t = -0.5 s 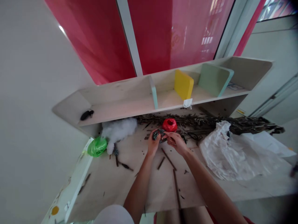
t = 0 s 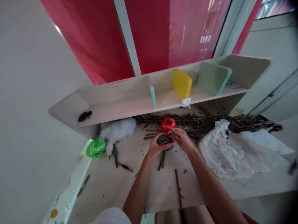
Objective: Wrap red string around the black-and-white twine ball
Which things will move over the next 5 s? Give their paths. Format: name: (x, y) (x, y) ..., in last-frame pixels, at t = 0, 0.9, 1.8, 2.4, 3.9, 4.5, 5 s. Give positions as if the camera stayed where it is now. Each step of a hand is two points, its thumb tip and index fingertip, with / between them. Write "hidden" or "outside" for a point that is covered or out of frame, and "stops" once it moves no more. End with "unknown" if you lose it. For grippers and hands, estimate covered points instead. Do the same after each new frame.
black-and-white twine ball: (165, 142) (160, 143) (148, 136) (143, 136) (159, 138) (164, 144) (162, 146)
left hand: (172, 145)/(167, 134) (163, 139)/(161, 135) (143, 131)/(150, 131) (137, 134)/(147, 130) (161, 136)/(158, 132) (169, 146)/(166, 136) (162, 140)/(161, 134)
right hand: (172, 129)/(170, 134) (175, 127)/(175, 132) (166, 133)/(166, 137) (164, 137)/(165, 141) (167, 133)/(165, 137) (168, 133)/(166, 136) (169, 130)/(168, 134)

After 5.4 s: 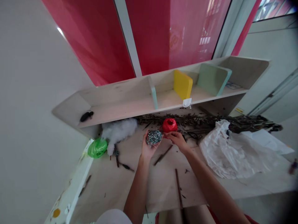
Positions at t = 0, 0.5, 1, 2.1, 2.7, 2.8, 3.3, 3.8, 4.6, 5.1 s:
black-and-white twine ball: (154, 138) (146, 134) (148, 134) (159, 137) (165, 145) (160, 142) (146, 136) (145, 136) (145, 136) (155, 135)
left hand: (147, 132)/(151, 129) (137, 132)/(148, 129) (139, 132)/(146, 132) (160, 135)/(157, 132) (162, 139)/(163, 136) (155, 135)/(158, 133) (141, 132)/(150, 129) (140, 134)/(148, 130) (139, 134)/(148, 131) (153, 132)/(152, 131)
right hand: (165, 134)/(165, 136) (161, 138)/(161, 141) (159, 140)/(158, 143) (166, 134)/(164, 137) (171, 129)/(169, 133) (169, 130)/(167, 133) (162, 139)/(161, 143) (160, 142)/(161, 147) (162, 137)/(163, 141) (156, 143)/(157, 147)

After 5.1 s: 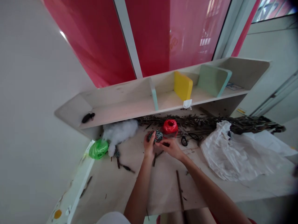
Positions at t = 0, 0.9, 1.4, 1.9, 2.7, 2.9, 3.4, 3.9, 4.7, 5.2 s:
black-and-white twine ball: (156, 136) (164, 147) (146, 134) (146, 134) (157, 137) (160, 138) (166, 149) (150, 138) (146, 138) (146, 137)
left hand: (154, 133)/(153, 132) (165, 145)/(164, 138) (138, 133)/(148, 129) (139, 133)/(149, 133) (162, 137)/(157, 132) (164, 138)/(160, 132) (169, 148)/(167, 140) (144, 134)/(151, 130) (142, 136)/(150, 131) (142, 136)/(150, 131)
right hand: (157, 144)/(158, 148) (173, 129)/(173, 134) (167, 134)/(166, 138) (163, 140)/(165, 145) (163, 140)/(163, 145) (169, 133)/(169, 137) (173, 131)/(172, 133) (168, 135)/(169, 136) (164, 138)/(164, 142) (161, 141)/(162, 145)

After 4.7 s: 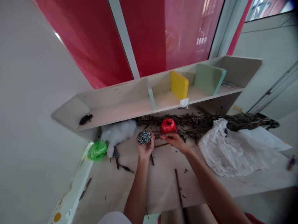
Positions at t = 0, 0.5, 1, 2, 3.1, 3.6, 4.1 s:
black-and-white twine ball: (144, 138) (145, 137) (145, 137) (158, 138) (161, 142) (153, 138) (145, 135)
left hand: (140, 136)/(148, 131) (140, 136)/(149, 131) (142, 136)/(150, 131) (160, 136)/(155, 131) (155, 138)/(158, 133) (144, 133)/(152, 131) (141, 135)/(151, 130)
right hand: (162, 137)/(162, 141) (159, 140)/(160, 144) (156, 144)/(158, 148) (167, 132)/(167, 136) (174, 128)/(178, 131) (171, 130)/(175, 133) (169, 131)/(172, 133)

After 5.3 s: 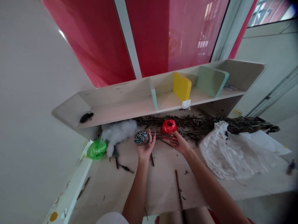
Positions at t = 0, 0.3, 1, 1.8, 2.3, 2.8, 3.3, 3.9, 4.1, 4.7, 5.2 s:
black-and-white twine ball: (142, 138) (144, 138) (151, 140) (155, 139) (152, 142) (151, 140) (154, 144) (163, 150) (164, 150) (161, 152) (161, 153)
left hand: (140, 138)/(145, 131) (144, 138)/(147, 132) (145, 136)/(153, 133) (149, 136)/(154, 133) (145, 138)/(149, 138) (142, 137)/(149, 137) (159, 141)/(153, 139) (165, 143)/(162, 142) (165, 144)/(162, 141) (157, 141)/(157, 139) (158, 141)/(157, 140)
right hand: (170, 133)/(175, 136) (172, 131)/(178, 136) (171, 133)/(173, 128) (164, 139)/(160, 141) (162, 144)/(165, 149) (159, 151)/(161, 155) (159, 147)/(161, 152) (170, 135)/(173, 138) (170, 135)/(172, 137) (165, 140)/(167, 141) (164, 140)/(166, 142)

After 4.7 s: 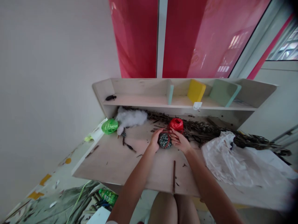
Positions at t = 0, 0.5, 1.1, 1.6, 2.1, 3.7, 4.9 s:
black-and-white twine ball: (164, 141) (164, 141) (164, 141) (164, 141) (165, 141) (171, 146) (158, 131)
left hand: (164, 130)/(163, 129) (164, 130)/(163, 129) (164, 131)/(163, 130) (165, 131)/(164, 129) (165, 131)/(164, 129) (175, 139)/(171, 136) (155, 125)/(155, 125)
right hand: (171, 130)/(172, 132) (170, 130)/(171, 132) (170, 130)/(171, 132) (171, 130)/(172, 132) (171, 130)/(171, 132) (172, 129)/(175, 133) (166, 136)/(166, 137)

